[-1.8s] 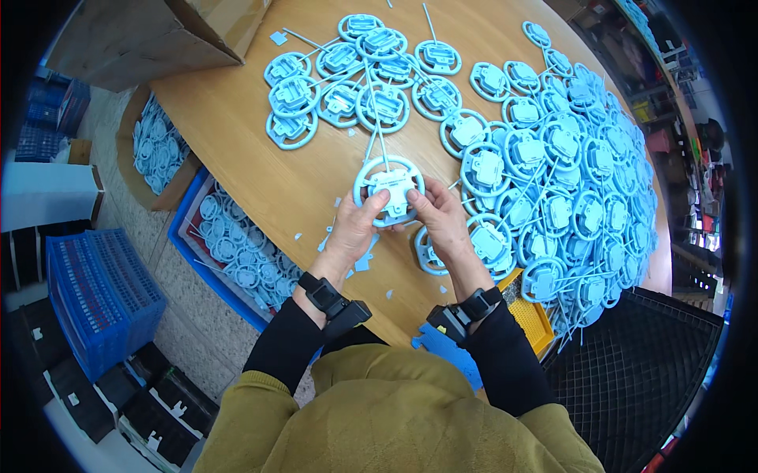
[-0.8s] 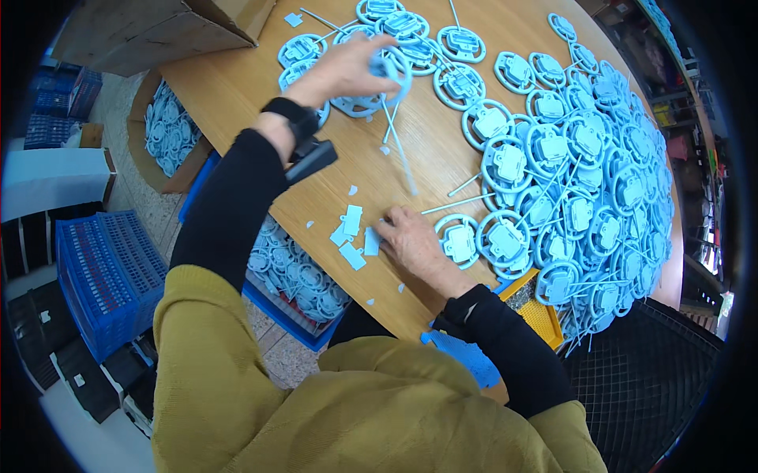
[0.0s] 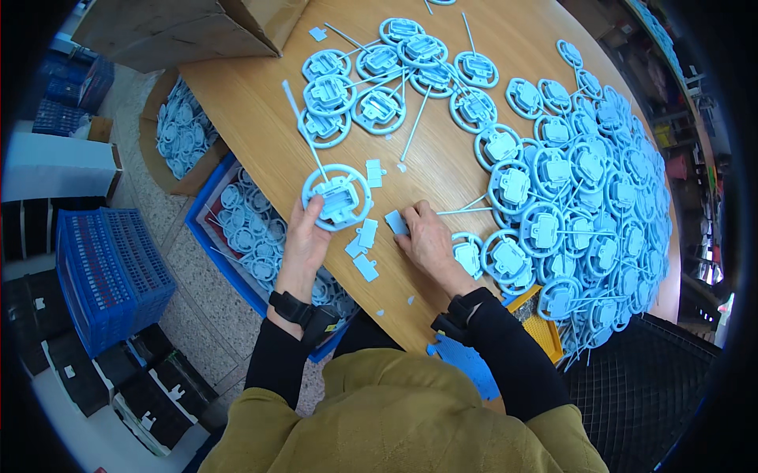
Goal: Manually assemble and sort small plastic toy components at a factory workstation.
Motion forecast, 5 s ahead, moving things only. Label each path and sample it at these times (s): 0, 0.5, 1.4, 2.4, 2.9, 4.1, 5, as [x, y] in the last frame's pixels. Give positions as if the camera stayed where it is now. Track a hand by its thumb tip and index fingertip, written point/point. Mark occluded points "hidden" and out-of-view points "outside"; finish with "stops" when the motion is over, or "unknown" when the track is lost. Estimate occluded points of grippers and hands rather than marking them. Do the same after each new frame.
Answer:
light blue toy steering wheel: [336, 197] [395, 188] [574, 213] hidden hidden hidden hidden
light blue toy steering wheel: [329, 95] [329, 95] [329, 95] [354, 107] [323, 186] [441, 186] hidden
light blue toy steering wheel: [324, 124] [324, 124] [324, 124] [324, 124] [324, 124] [324, 124] [362, 179]
light blue toy steering wheel: [473, 109] [473, 109] [473, 109] [421, 124] [433, 134] stops
small blue battery cover: [397, 222] [418, 189] hidden hidden hidden hidden hidden
left hand: [317, 197]/[321, 182] [395, 204]/[383, 181] [402, 242]/[385, 188] [365, 115]/[336, 95] [305, 185]/[323, 165] [437, 197]/[426, 179] [362, 178]/[333, 171]
right hand: [400, 237]/[406, 216] [413, 199]/[415, 199] [574, 233]/[562, 218] [424, 174]/[431, 142] [430, 195]/[433, 171] [458, 187]/[453, 182] [412, 232]/[421, 213]

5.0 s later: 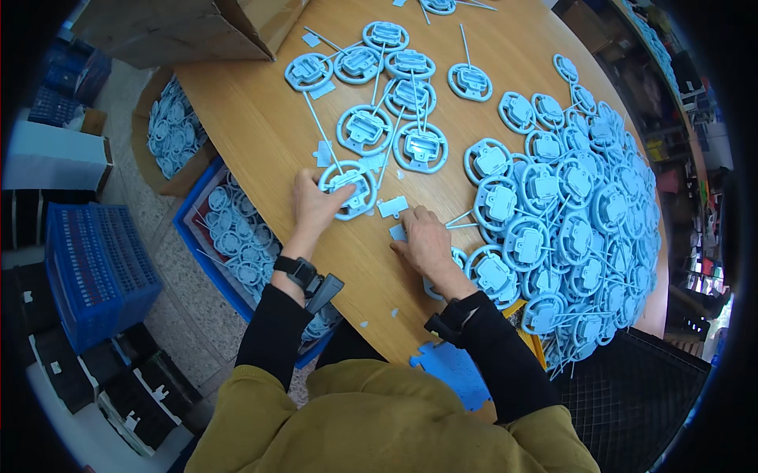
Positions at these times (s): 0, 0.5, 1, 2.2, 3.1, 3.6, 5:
light blue toy steering wheel: [348, 189] [357, 202] [377, 217] [425, 229] hidden hidden hidden
light blue toy steering wheel: [365, 129] [365, 129] [365, 129] [365, 129] [365, 133] [387, 203] [416, 218]
small blue battery cover: [398, 233] [411, 234] [405, 244] [418, 229] hidden hidden hidden
small blue battery cover: [392, 207] [392, 207] [392, 207] hidden [399, 207] [390, 210] [420, 220]
left hand: [349, 187]/[320, 179] [360, 201]/[349, 192] [375, 216]/[367, 205] [419, 240]/[406, 209] [370, 124]/[342, 118] [385, 206]/[378, 192] [414, 229]/[405, 204]
right hand: [398, 243]/[407, 224] [407, 235]/[421, 227] [417, 237]/[427, 242] [432, 232]/[430, 228] [399, 217]/[405, 199] [393, 228]/[401, 206] [431, 225]/[430, 221]

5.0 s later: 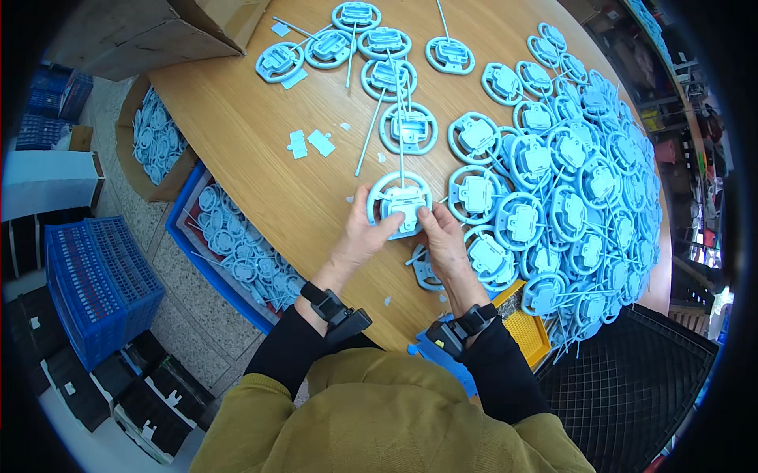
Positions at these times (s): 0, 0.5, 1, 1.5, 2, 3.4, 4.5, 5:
light blue toy steering wheel: [399, 203] [550, 191] hidden hidden hidden hidden hidden hidden
light blue toy steering wheel: [407, 128] [407, 128] [401, 134] [395, 142] [386, 155] [353, 271] [316, 199] [355, 187]
small blue battery cover: [321, 143] [321, 143] [321, 143] [321, 143] [321, 143] [321, 143] [368, 177] [361, 187]
left hand: [398, 215]/[387, 189] [428, 152]/[404, 132] [410, 143]/[391, 112] [396, 145]/[375, 117] [387, 150]/[370, 131] [345, 270]/[347, 247] [316, 200]/[311, 182] [354, 190]/[346, 172]
right hand: [417, 209]/[417, 205] [560, 214]/[549, 198] [378, 187]/[377, 178] [453, 205]/[447, 208] [519, 281]/[507, 286] [470, 16]/[471, 1] [370, 184]/[373, 175] [379, 189]/[390, 171]

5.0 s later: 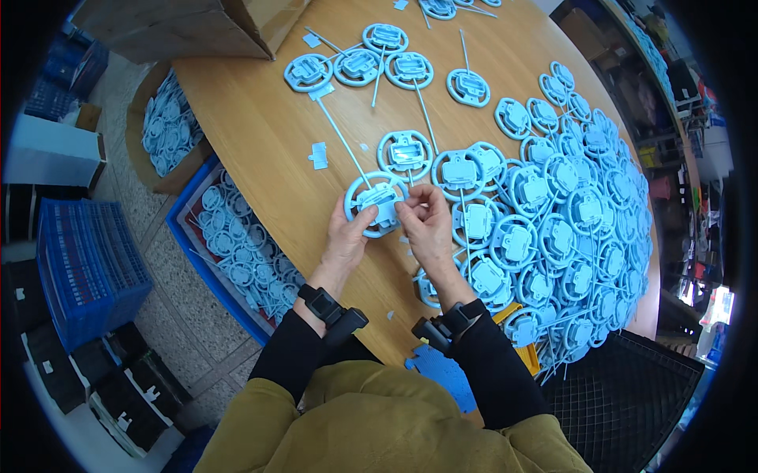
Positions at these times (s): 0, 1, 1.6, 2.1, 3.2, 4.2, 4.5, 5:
light blue toy steering wheel: [405, 154] [402, 158] [270, 214] [365, 179] [422, 173] hidden hidden hidden
light blue toy steering wheel: [309, 72] [309, 72] [309, 72] [309, 72] [309, 72] [338, 89] [406, 154] [406, 154]
small blue battery cover: [319, 155] [319, 155] [316, 161] [374, 181] [422, 174] hidden hidden hidden
left hand: [372, 206]/[364, 188] [409, 169]/[423, 128] [246, 205]/[257, 196] [358, 170]/[353, 164] [424, 186]/[409, 160] [348, 88]/[339, 59] [364, 30]/[352, 10] outside
right hand: [395, 207]/[407, 192] [469, 227]/[454, 214] [316, 172]/[322, 151] [378, 187]/[389, 169] [429, 180]/[436, 171] [505, 179]/[495, 168] [468, 159]/[478, 132] [451, 169]/[465, 143]

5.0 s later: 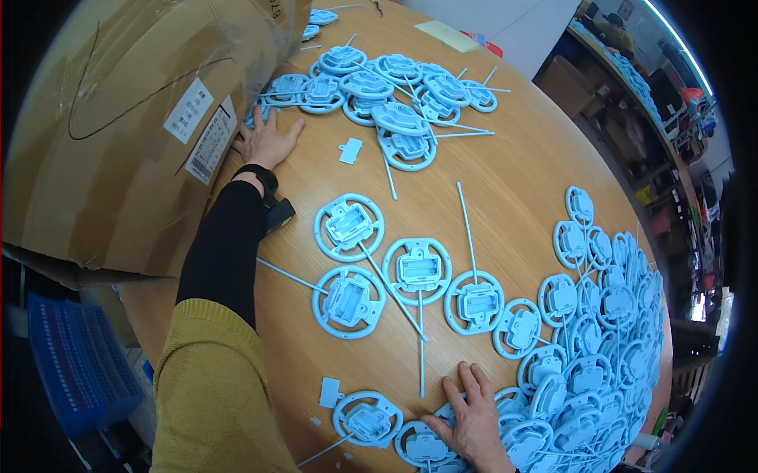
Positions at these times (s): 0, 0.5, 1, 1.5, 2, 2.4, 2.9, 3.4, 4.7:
light blue toy steering wheel: [348, 302] [348, 302] [348, 302] [348, 302] [348, 302] [348, 302] [337, 415] outside outside
light blue toy steering wheel: [348, 227] [348, 227] [338, 278] [325, 290] [318, 381] [280, 394] stops
light blue toy steering wheel: [474, 303] [474, 303] [474, 303] [474, 303] [473, 289] [340, 368] [329, 365] stops
light blue toy steering wheel: [288, 90] [344, 139] [384, 225] [342, 95] hidden hidden hidden hidden hidden
small blue battery cover: [243, 370] [243, 370] [243, 370] [243, 370] [243, 370] [307, 452] outside outside outside
left hand: [301, 123]/[271, 109] [325, 152]/[321, 130] [376, 249]/[392, 213] [377, 272]/[378, 214] [313, 385]/[306, 343] [323, 454]/[298, 424] [327, 438]/[298, 423] outside outside
right hand: [426, 420]/[447, 382] [428, 415]/[450, 379] [427, 415]/[449, 379] [428, 408]/[449, 374] [451, 303]/[477, 270] [342, 398]/[345, 363] outside outside outside

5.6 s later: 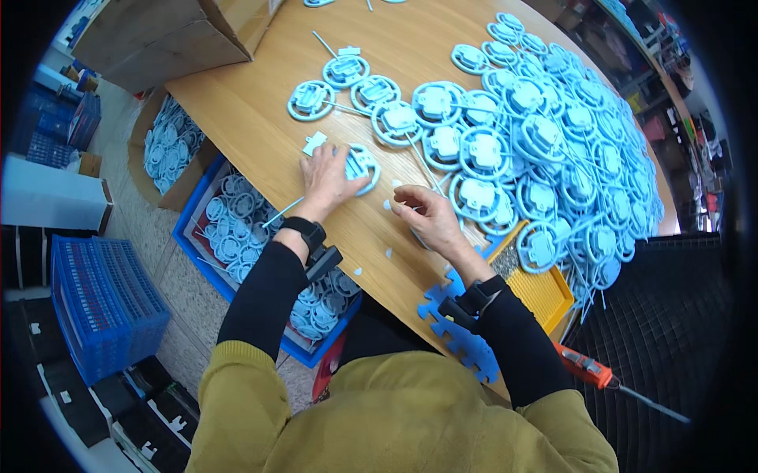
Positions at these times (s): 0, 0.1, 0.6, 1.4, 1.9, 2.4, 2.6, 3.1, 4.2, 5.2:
light blue toy steering wheel: [355, 170] [354, 183] [333, 211] [366, 218] [396, 213] [460, 168] [520, 128] hidden hidden hidden
light blue toy steering wheel: [375, 95] [375, 95] [375, 95] [375, 95] [375, 95] [375, 95] [375, 95] [371, 115] [355, 133] hidden
light blue toy steering wheel: [346, 71] [346, 71] [346, 71] [346, 71] [346, 71] [346, 71] [351, 70] [299, 93] [293, 138] [367, 109]
small blue battery cover: [314, 143] [314, 143] [314, 157] [405, 219] [401, 218] [462, 186] hidden hidden hidden hidden
left hand: [366, 183]/[346, 151] [360, 195]/[351, 159] [346, 222]/[313, 199] [359, 220]/[347, 203] [393, 227]/[377, 203] [407, 173]/[387, 131] [369, 92]/[349, 61] [300, 99]/[287, 90] [293, 136]/[252, 123] [364, 111]/[338, 69]
right hand: [397, 206]/[397, 196] [391, 186]/[393, 175] [325, 153]/[318, 143] [417, 224]/[417, 210] [417, 206]/[428, 192] [480, 177]/[475, 168] [467, 175]/[454, 161] [367, 107]/[379, 92] [354, 91]/[358, 88] [376, 103]/[380, 105]

